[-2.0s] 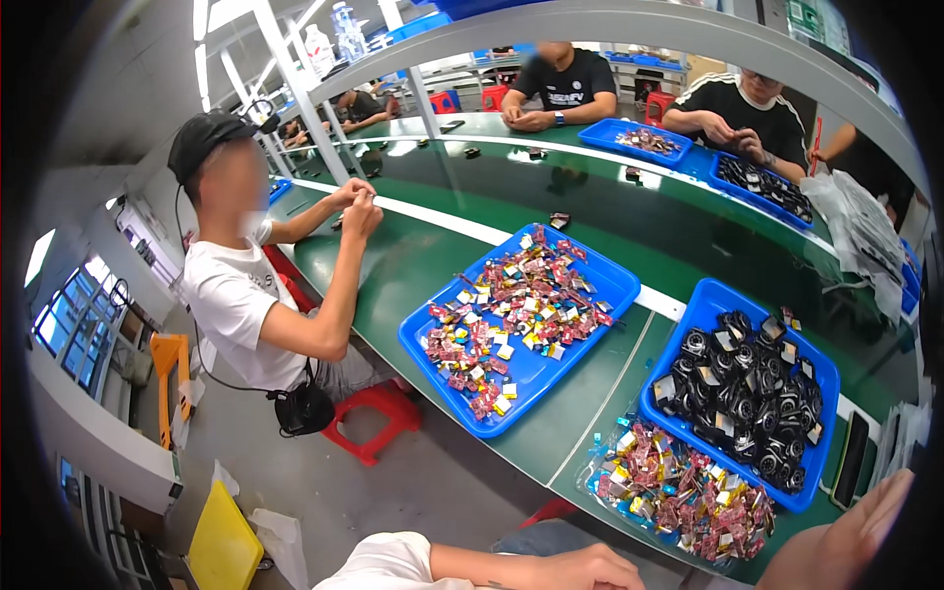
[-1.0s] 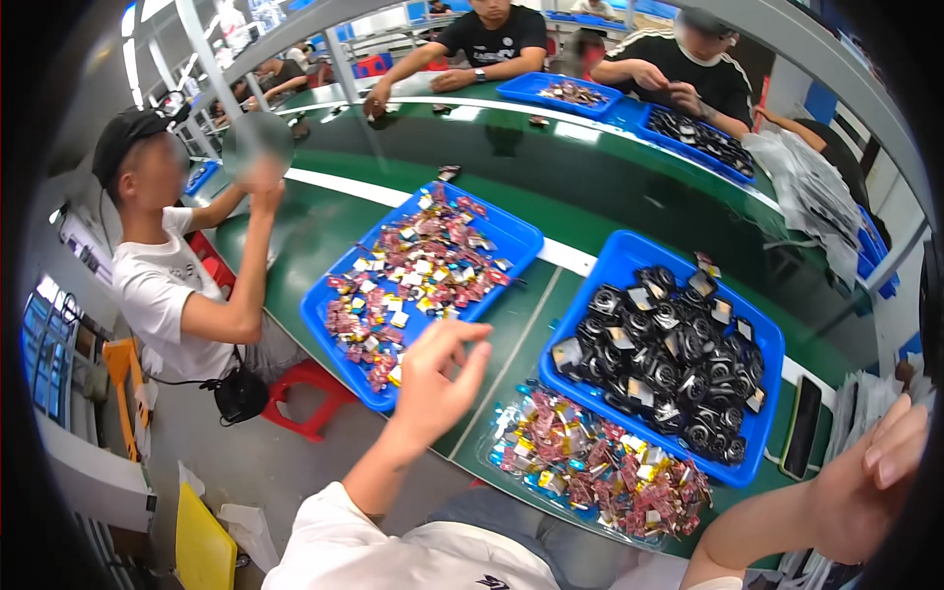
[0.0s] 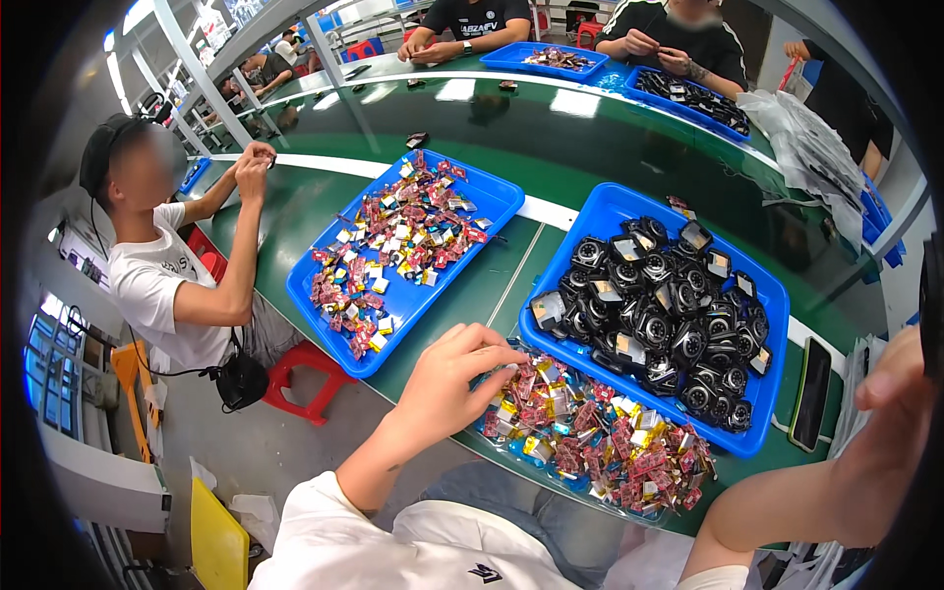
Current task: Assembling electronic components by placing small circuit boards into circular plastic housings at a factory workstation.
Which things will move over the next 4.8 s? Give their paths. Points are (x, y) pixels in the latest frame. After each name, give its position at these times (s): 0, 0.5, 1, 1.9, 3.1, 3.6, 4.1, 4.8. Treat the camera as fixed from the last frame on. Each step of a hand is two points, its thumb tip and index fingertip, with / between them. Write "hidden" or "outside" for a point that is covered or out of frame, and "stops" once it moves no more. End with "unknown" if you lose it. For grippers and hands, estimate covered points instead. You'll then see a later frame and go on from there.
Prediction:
red circuit board with battery: hidden (543, 359) (565, 336) (532, 354) (535, 341) (550, 364) (548, 359) (523, 385)
left hand: (505, 368)/(518, 357) (535, 359)/(533, 350) (551, 339)/(545, 328) (522, 352)/(519, 342) (538, 376)/(545, 341) (540, 375)/(542, 359) (542, 378)/(542, 366) (534, 400)/(545, 390)

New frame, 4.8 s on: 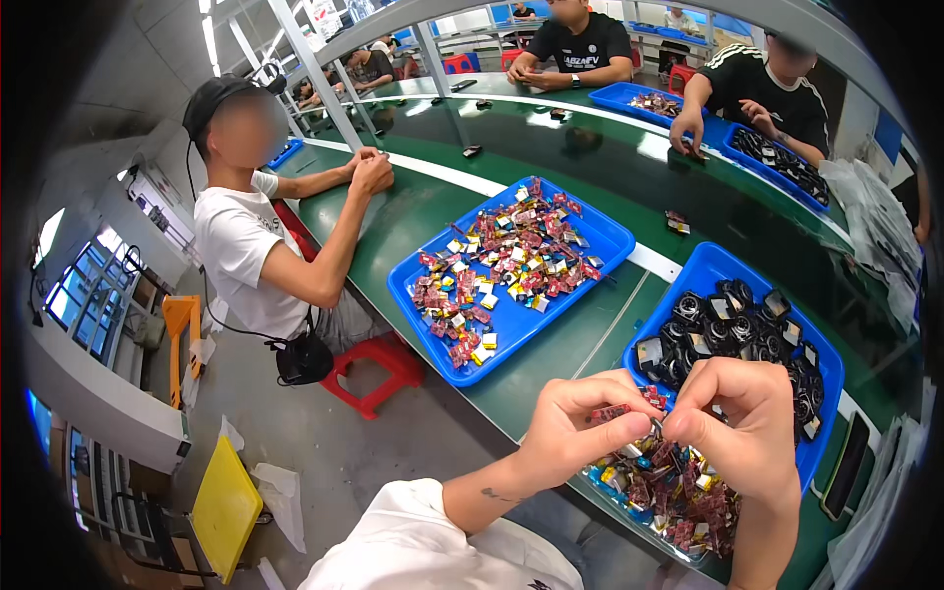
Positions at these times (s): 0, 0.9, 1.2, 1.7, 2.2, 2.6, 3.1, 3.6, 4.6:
red circuit board with battery: (637, 414) (575, 381) (586, 389) (621, 381) (619, 374) (628, 373) (653, 363) (660, 371) (731, 236)
black plastic housing: hidden hidden (717, 378) (671, 357) (671, 361) (665, 354) (680, 348) (682, 360) (739, 233)
left hand: (640, 429)/(651, 422) (601, 384)/(599, 389) (616, 394)/(614, 398) (655, 377)/(656, 370) (655, 368)/(657, 364) (656, 368)/(656, 360) (641, 375)/(635, 367) (641, 379)/(644, 376) (723, 232)/(716, 237)
right hand: (660, 421)/(676, 425) (711, 387)/(704, 378) (711, 395)/(711, 375) (694, 365)/(678, 336) (685, 371)/(674, 342) (681, 363)/(672, 342) (686, 352)/(689, 333) (678, 364)/(687, 347) (879, 277)/(887, 248)

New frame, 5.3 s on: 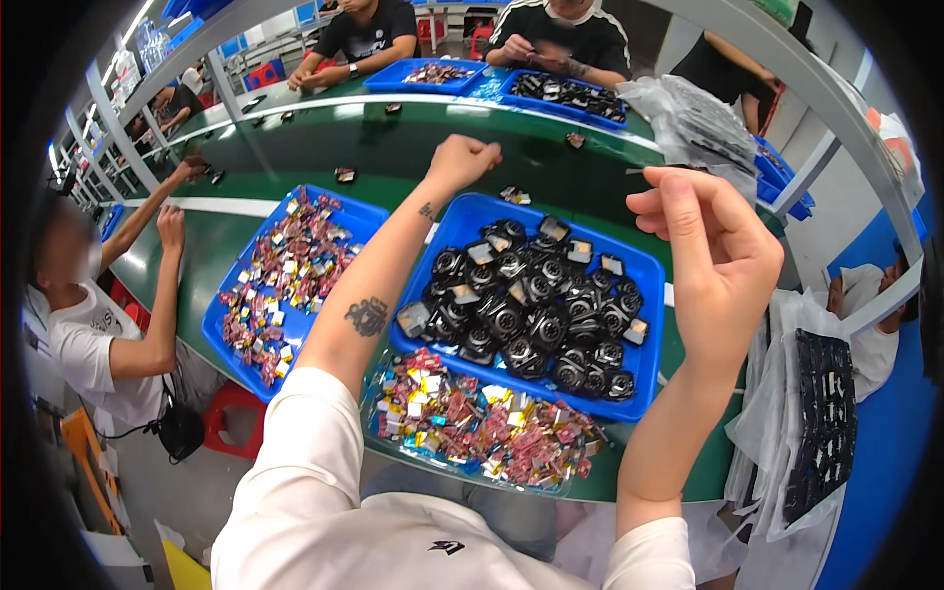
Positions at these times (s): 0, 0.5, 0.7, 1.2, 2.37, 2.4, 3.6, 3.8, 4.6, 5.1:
red circuit board with battery: hidden hidden hidden (422, 364) (518, 237) (518, 236) (463, 248) (470, 263) (502, 332) (522, 378)
black plastic housing: hidden hidden hidden hidden hidden hidden hidden hidden (517, 320) (526, 282)
left hand: (495, 154)/(489, 160) (404, 209)/(408, 205) (399, 207)/(404, 206) (459, 169)/(458, 162) (488, 238)/(505, 214) (492, 241)/(506, 219) (502, 259)/(502, 255) (502, 399)/(501, 387) (425, 470)/(419, 476) (543, 401)/(534, 383)
right hand: (664, 176)/(650, 178) (507, 269)/(508, 252) (462, 304)/(466, 288) (448, 359)/(450, 345) (524, 251)/(529, 236) (529, 247)/(532, 231) (546, 225)/(549, 230) (548, 262)/(563, 266) (531, 324)/(523, 298) (525, 330)/(538, 304)

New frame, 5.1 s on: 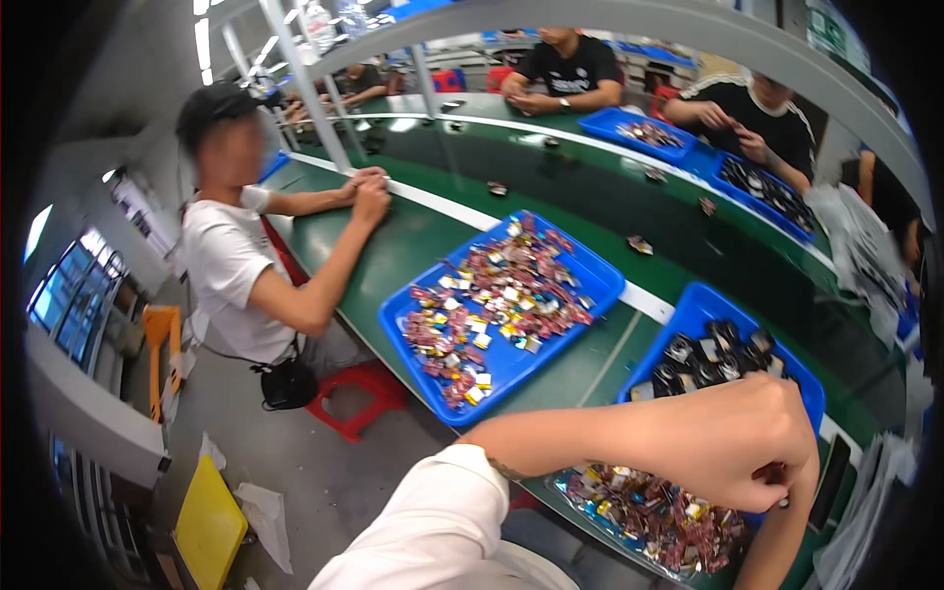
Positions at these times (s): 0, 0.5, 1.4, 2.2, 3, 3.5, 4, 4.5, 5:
red circuit board with battery: (770, 473) (747, 340) (740, 337) (787, 340) (795, 344) (781, 315) (704, 273) stops
black plastic housing: (752, 388) (783, 350) (779, 346) (799, 351) (801, 339) (781, 306) (696, 267) (719, 283) (719, 283)
red circuit board with battery: hidden hidden hidden hidden hidden hidden hidden (782, 472) (705, 440)
left hand: (778, 493)/(777, 479) (781, 346)/(775, 350) (769, 341)/(759, 349) (780, 349)/(774, 343) (791, 354)/(782, 349) (777, 303)/(769, 304) (700, 265)/(685, 262) (722, 291)/(708, 282) (616, 412)/(617, 392)
right hand: (742, 430)/(755, 409) (762, 368)/(761, 330) (777, 355)/(789, 319) (809, 345)/(817, 328) (805, 353)/(822, 349) (828, 358)/(838, 335) (817, 541)/(821, 537) (786, 568)/(811, 548) (769, 462)/(773, 450)

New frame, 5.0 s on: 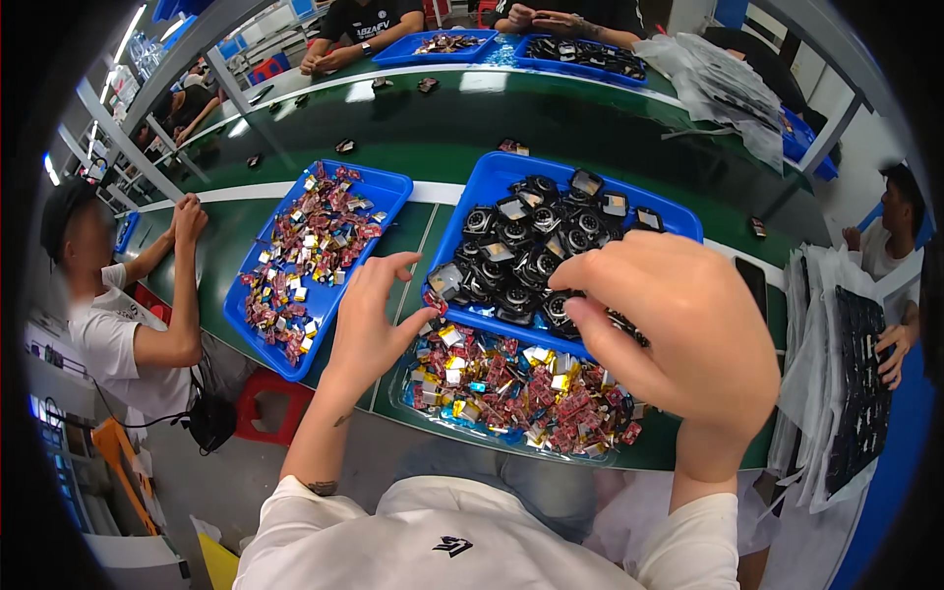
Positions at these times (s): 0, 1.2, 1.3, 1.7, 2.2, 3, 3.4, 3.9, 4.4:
red circuit board with battery: (435, 301) (608, 145) (606, 147) (557, 151) (547, 138) (488, 99) (493, 112) (519, 114) (533, 131)
black plastic housing: hidden hidden hidden hidden hidden (580, 245) (573, 246) (587, 160) (573, 162)
left hand: (433, 310)/(422, 290) (591, 208)/(597, 165) (592, 205)/(592, 172) (591, 206)/(584, 191) (584, 181)/(586, 186) (531, 124)/(524, 145) (540, 137)/(540, 148) (552, 143)/(549, 152) (557, 152)/(553, 157)
right hand: (593, 305)/(588, 287) (631, 161)/(635, 154) (622, 171)/(628, 162) (623, 181)/(620, 158) (630, 183)/(627, 158) (575, 265)/(581, 230) (591, 242)/(578, 221) (589, 159)/(593, 140) (578, 169)/(569, 145)

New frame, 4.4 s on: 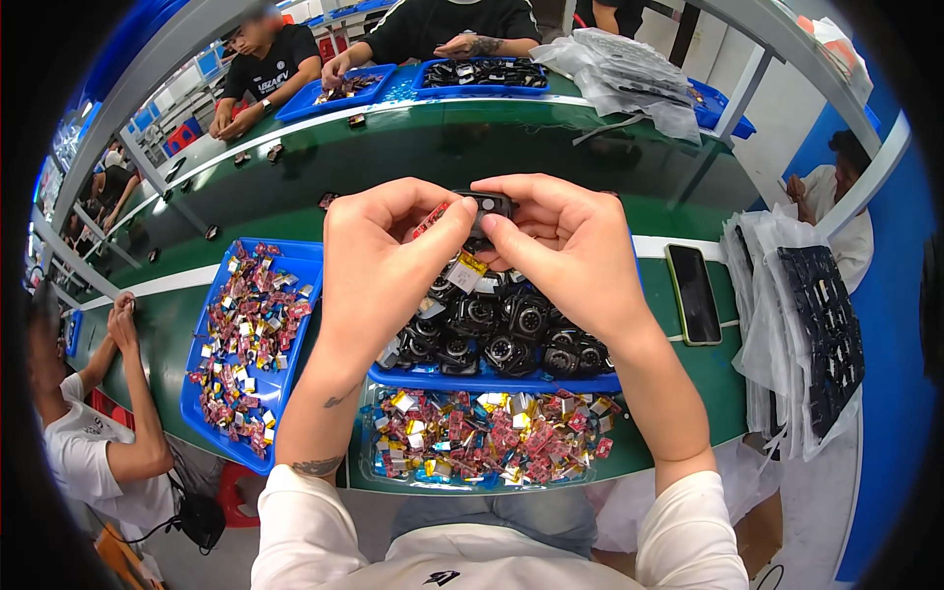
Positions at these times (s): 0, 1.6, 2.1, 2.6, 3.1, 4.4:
red circuit board with battery: (429, 223) (489, 196) (423, 139) (412, 195) hidden (366, 203)
black plastic housing: (484, 211) (502, 191) (425, 132) (409, 194) hidden (362, 201)
left hand: (465, 206)/(462, 209) (477, 204)/(469, 191) (414, 137)/(415, 149) (405, 194)/(392, 193) (415, 194)/(397, 210) (395, 436)/(394, 418)
right hand: (489, 218)/(476, 192) (512, 201)/(510, 177) (530, 184)/(534, 135) (544, 202)/(541, 182) (531, 353)/(535, 344) (509, 531)/(503, 523)

